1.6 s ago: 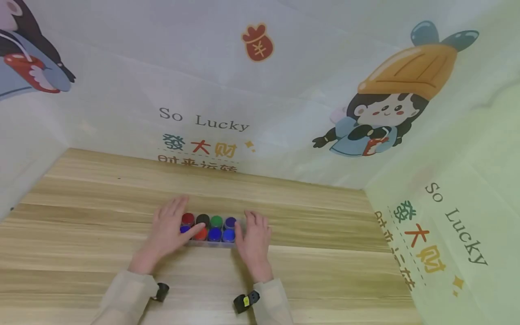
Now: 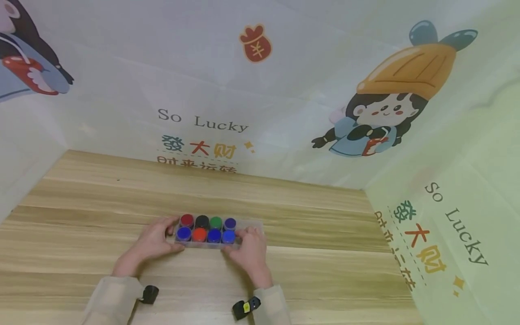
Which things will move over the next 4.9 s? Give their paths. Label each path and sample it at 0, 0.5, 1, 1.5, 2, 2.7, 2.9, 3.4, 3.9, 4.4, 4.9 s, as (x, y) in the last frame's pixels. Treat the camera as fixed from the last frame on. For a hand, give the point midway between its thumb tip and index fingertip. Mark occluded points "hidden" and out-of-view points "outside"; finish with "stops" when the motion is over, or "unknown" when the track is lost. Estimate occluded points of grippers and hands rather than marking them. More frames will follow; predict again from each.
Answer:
light blue paint pot: (228, 238) (228, 238) (230, 235) (241, 225) (244, 215) (247, 208) (244, 209) (237, 216) stops
light blue paint pot lid: (228, 236) (228, 235) (230, 232) (241, 221) (244, 211) (248, 204) (245, 205) (237, 210) stops
left hand: (182, 226) (182, 226) (183, 226) (182, 224) (201, 206) (226, 195) (232, 197) (237, 206) (235, 206) (234, 207) (235, 210)
right hand: (226, 236) (224, 234) (226, 230) (235, 223) (237, 213) (240, 206) (237, 207) (230, 213) stops

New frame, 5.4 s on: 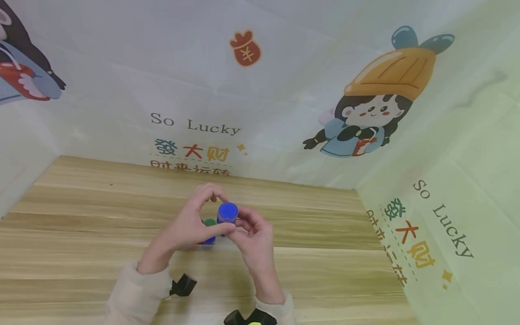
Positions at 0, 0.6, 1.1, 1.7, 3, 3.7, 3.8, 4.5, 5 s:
light blue paint pot: (227, 215) (228, 216) (228, 217) (231, 218) (291, 240) (293, 253) stops
light blue paint pot lid: (227, 210) (227, 212) (227, 212) (221, 206) (139, 213) (134, 230) (133, 232) stops
left hand: (228, 209) (228, 208) (227, 210) (221, 205) (144, 209) (140, 224) (139, 225) (136, 228) (149, 220)
right hand: (222, 214) (221, 214) (221, 215) (224, 217) (281, 237) (285, 249) (285, 249) (284, 246) (275, 233)

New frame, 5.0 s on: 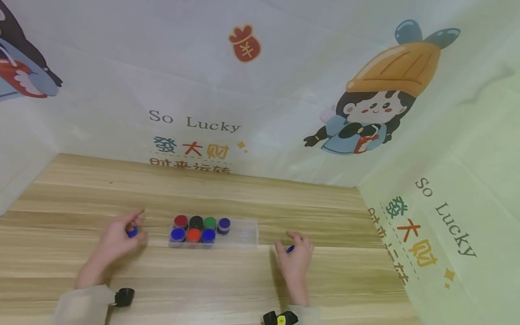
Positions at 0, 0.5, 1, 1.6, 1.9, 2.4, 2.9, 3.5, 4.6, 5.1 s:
purple paint pot: (223, 227) (223, 227) (223, 227) (225, 226) (224, 226) (226, 225) (231, 222) (233, 214) (231, 212) (228, 214)
purple paint pot lid: (224, 223) (224, 223) (224, 223) (225, 222) (225, 223) (227, 221) (231, 219) (234, 210) (231, 206) (228, 208)
left hand: (148, 218) (170, 222) (176, 225) (177, 225) (177, 225) (177, 226) (178, 220) (201, 210) (227, 204) (223, 208)
right hand: (275, 231) (248, 222) (226, 224) (221, 224) (220, 223) (222, 223) (226, 221) (227, 214) (224, 211) (223, 215)

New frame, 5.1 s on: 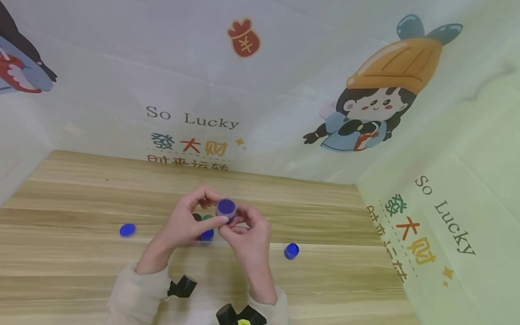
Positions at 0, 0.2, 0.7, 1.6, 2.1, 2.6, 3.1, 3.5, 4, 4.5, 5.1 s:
purple paint pot: (227, 212) (226, 213) (222, 214) (225, 214) (224, 215) (224, 215) (223, 215) (224, 214) (225, 214) (224, 215) (243, 213)
purple paint pot lid: (227, 207) (225, 207) (221, 209) (224, 209) (224, 209) (224, 209) (222, 210) (224, 209) (225, 210) (223, 210) (196, 195)
left hand: (222, 207) (224, 205) (222, 206) (222, 207) (222, 208) (223, 209) (221, 211) (222, 210) (226, 208) (225, 209) (200, 195)
right hand: (221, 213) (219, 213) (216, 214) (218, 214) (218, 214) (219, 214) (218, 215) (218, 214) (220, 215) (218, 215) (238, 213)

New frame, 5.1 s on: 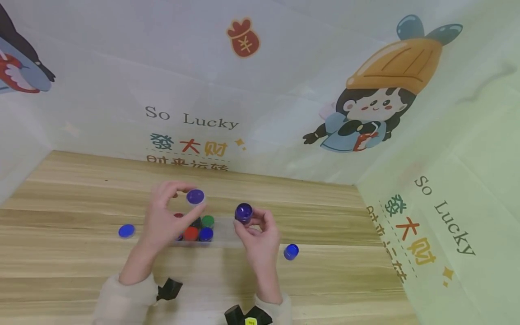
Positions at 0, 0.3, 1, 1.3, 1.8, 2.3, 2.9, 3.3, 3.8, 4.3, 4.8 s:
purple paint pot: (243, 214) (265, 214) (312, 236) (312, 247) (309, 252) stops
purple paint pot lid: (195, 196) (170, 192) (119, 201) (110, 215) (105, 229) stops
left hand: (199, 195) (176, 191) (128, 199) (119, 211) (116, 222) (113, 227) (113, 225) (130, 217) (163, 219) (174, 222) (177, 223)
right hand: (238, 213) (257, 213) (299, 234) (301, 243) (299, 248) (298, 249) (300, 248) (295, 236) (258, 224) (225, 222) (207, 229)

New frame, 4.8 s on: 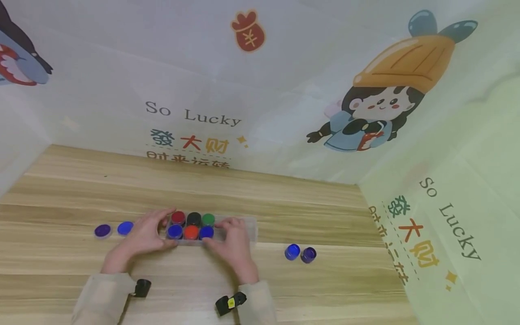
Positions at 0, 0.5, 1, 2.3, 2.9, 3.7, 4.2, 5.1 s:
dark blue paint pot: (206, 234) (206, 235) (205, 235) (224, 215) (230, 212) (227, 213) stops
dark blue paint pot lid: (206, 232) (206, 232) (205, 232) (225, 211) (231, 207) (226, 208) stops
left hand: (177, 221) (177, 222) (178, 221) (194, 208) (224, 201) (224, 208) stops
right hand: (208, 228) (204, 231) (203, 231) (220, 214) stops

